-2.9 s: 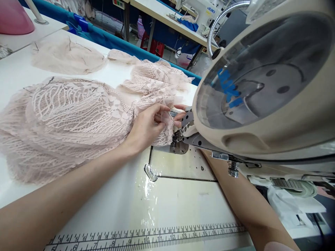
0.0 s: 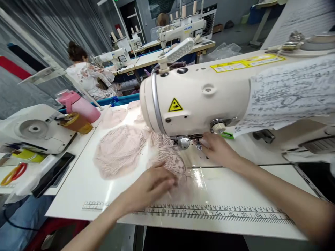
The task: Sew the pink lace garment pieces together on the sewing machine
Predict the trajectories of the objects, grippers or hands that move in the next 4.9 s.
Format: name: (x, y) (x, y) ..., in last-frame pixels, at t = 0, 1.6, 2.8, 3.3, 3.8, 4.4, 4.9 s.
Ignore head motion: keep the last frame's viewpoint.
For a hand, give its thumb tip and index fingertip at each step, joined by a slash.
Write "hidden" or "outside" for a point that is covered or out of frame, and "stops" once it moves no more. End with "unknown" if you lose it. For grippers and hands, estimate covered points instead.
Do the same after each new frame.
pink lace garment piece: (167, 160) (167, 163) (158, 158) (162, 144) (167, 153) (169, 157) (167, 157)
left hand: (166, 177)/(170, 183) (171, 157)/(178, 147) (144, 191)/(153, 187) (162, 156)/(166, 160) (168, 156)/(176, 152) (166, 161)/(178, 148) (161, 160)/(177, 148)
right hand: (196, 140)/(195, 145) (186, 150)/(180, 151) (191, 159)/(178, 159) (180, 158)/(179, 158) unknown

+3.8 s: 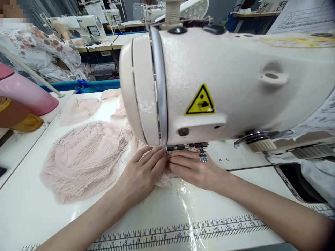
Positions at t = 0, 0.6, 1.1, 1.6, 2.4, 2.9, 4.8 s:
pink lace garment piece: (157, 162) (158, 165) (156, 165) (157, 165) (161, 163) (160, 163) (159, 155)
left hand: (158, 166)/(167, 159) (154, 170)/(169, 153) (147, 170)/(167, 153) (152, 170)/(167, 150) (162, 167)/(167, 151) (157, 168)/(166, 157) (161, 166)/(166, 151)

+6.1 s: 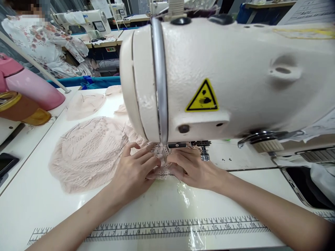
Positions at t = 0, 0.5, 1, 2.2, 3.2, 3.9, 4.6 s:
pink lace garment piece: (157, 153) (152, 149) (157, 160) (159, 162) (161, 160) (160, 154) (158, 149)
left hand: (152, 162)/(158, 166) (161, 172)/(164, 168) (160, 179)/(169, 152) (161, 172)/(168, 150) (164, 171)/(172, 149) (159, 164)/(164, 157) (158, 160)/(162, 151)
right hand: (173, 165)/(170, 164) (173, 174)/(172, 179) (171, 177)/(169, 180) (173, 173)/(169, 175) (181, 159)/(175, 161) (176, 163)/(170, 166) (182, 158)/(171, 160)

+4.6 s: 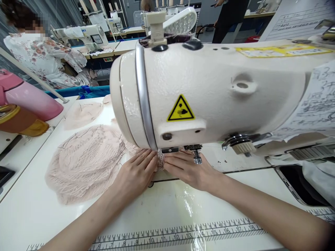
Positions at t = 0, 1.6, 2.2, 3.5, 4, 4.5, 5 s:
pink lace garment piece: (155, 155) (136, 144) (130, 146) (133, 141) (133, 134) (134, 127) (134, 127)
pink lace garment piece: (85, 162) (85, 162) (85, 162) (85, 162) (85, 162) (91, 159) (90, 161)
right hand: (178, 162)/(168, 165) (172, 166)/(166, 154) (169, 171)/(163, 156) (175, 158)/(169, 151) (176, 160)/(169, 154) (182, 160)/(170, 156) (175, 155)/(169, 146)

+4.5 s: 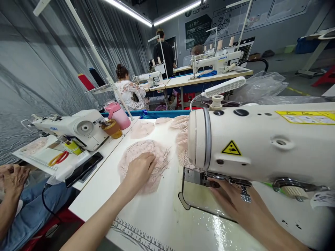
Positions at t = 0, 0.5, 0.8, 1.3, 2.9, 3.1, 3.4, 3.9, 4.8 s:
pink lace garment piece: (145, 164) (144, 165) (105, 146) (191, 227) (193, 219) (193, 219) (192, 190) (191, 188) (186, 186)
left hand: (154, 159)/(156, 158) (145, 152)/(144, 153) (94, 132)/(92, 129) (180, 179)/(178, 182) (208, 205)/(207, 180) (208, 204)/(207, 179) (209, 231)/(212, 222) (191, 215)/(193, 212) (198, 204)/(205, 205)
right hand: (224, 197)/(210, 187) (215, 187)/(209, 176) (215, 187)/(209, 176) (230, 182)/(224, 189) (226, 189)/(207, 181) unknown

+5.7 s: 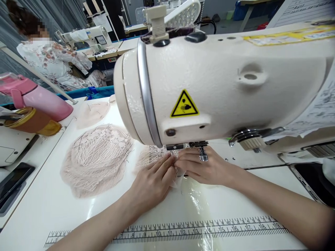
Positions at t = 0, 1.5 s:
left hand: (169, 174)/(174, 172) (163, 169)/(170, 153)
right hand: (184, 164)/(179, 165) (186, 154)/(176, 160)

